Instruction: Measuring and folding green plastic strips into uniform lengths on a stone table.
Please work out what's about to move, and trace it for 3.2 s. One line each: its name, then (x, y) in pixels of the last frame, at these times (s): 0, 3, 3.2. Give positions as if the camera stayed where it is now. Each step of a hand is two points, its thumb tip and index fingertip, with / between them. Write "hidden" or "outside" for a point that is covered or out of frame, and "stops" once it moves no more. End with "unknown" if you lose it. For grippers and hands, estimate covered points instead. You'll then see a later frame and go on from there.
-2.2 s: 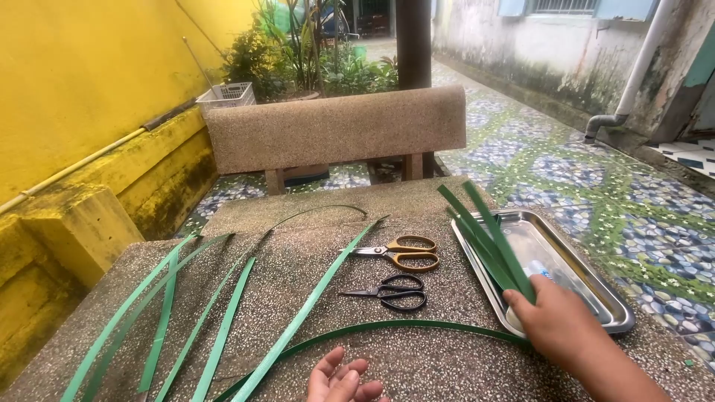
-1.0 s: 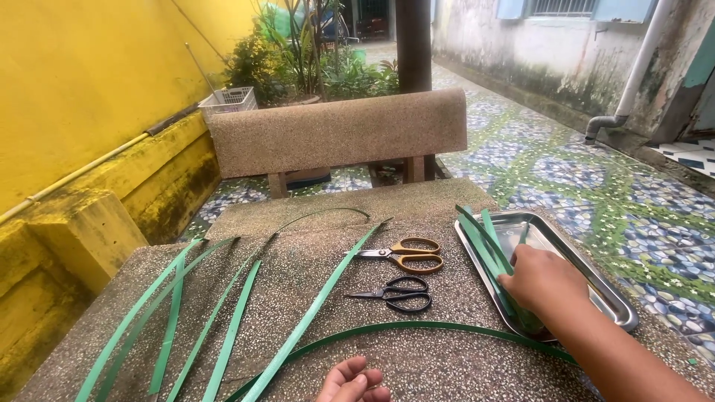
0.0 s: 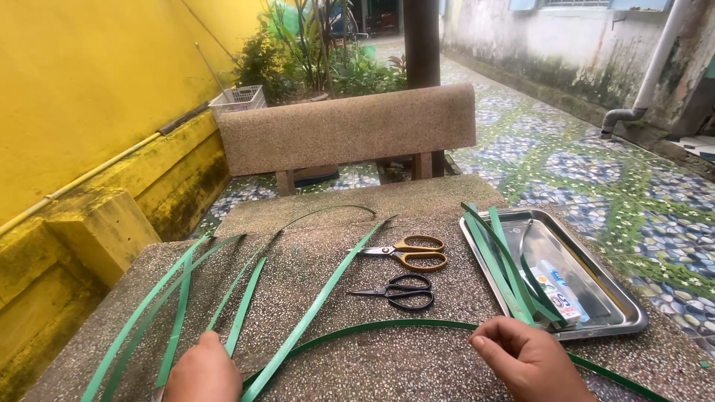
short flat green plastic strip: (238, 325) (498, 344) (513, 338)
left hand: (219, 361)/(217, 362) (387, 390)/(391, 396) (373, 369)/(377, 365)
right hand: (474, 339)/(472, 352) (447, 356)/(449, 377) (454, 349)/(456, 371)

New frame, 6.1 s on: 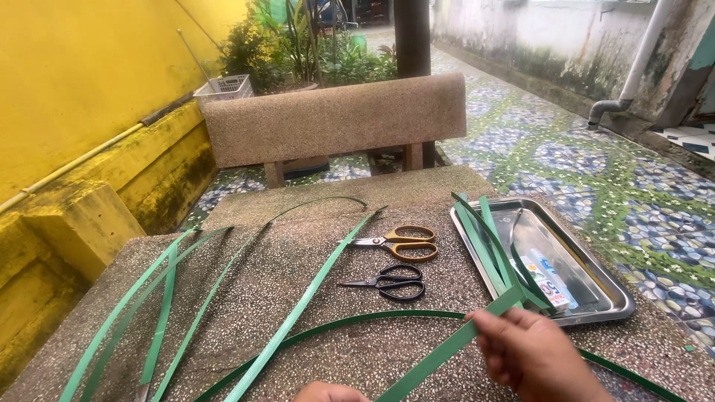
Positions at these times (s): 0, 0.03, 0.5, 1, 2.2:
short flat green plastic strip: (445, 351) (447, 350) (444, 354) (466, 339) (480, 328)
right hand: (476, 319)/(476, 328) (465, 327)/(470, 339) (518, 296)/(500, 295) (471, 323)/(452, 330) (499, 321)/(476, 315)

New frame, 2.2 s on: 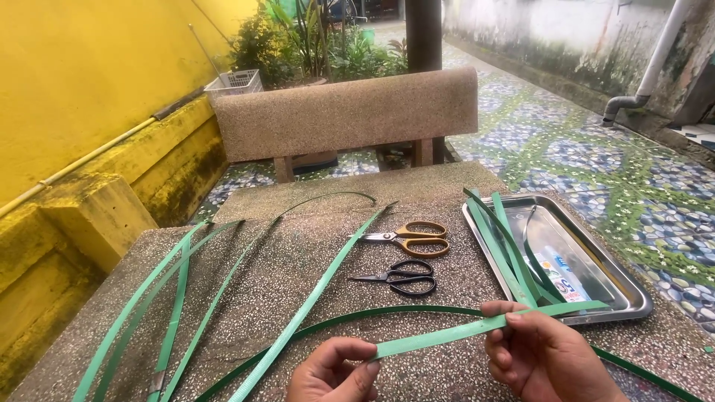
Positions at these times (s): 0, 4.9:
short flat green plastic strip: (489, 324) (534, 340)
left hand: (381, 367)/(378, 353) (421, 384)/(404, 395)
right hand: (509, 318)/(485, 311) (428, 374)/(428, 381)

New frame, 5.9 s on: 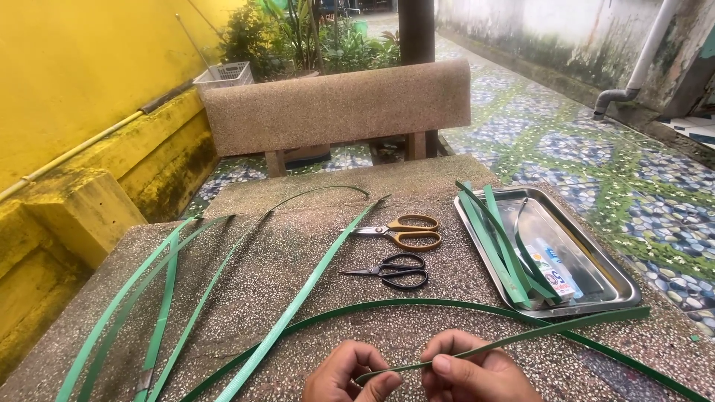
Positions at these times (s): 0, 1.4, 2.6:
short flat green plastic strip: (507, 341) (506, 336) (478, 313)
left hand: (404, 373)/(385, 377) (401, 379)/(395, 384) (382, 373)/(375, 380)
right hand: (431, 365)/(424, 362) (417, 358)/(419, 373) (481, 307)/(480, 315)

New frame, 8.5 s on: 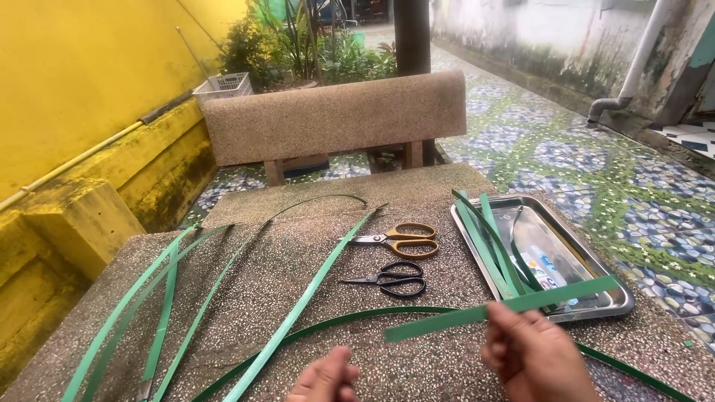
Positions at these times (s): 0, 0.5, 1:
short flat green plastic strip: (500, 308) (474, 323) hidden
right hand: (488, 309)/(490, 320) (434, 353)/(427, 358) (488, 311)/(462, 320)

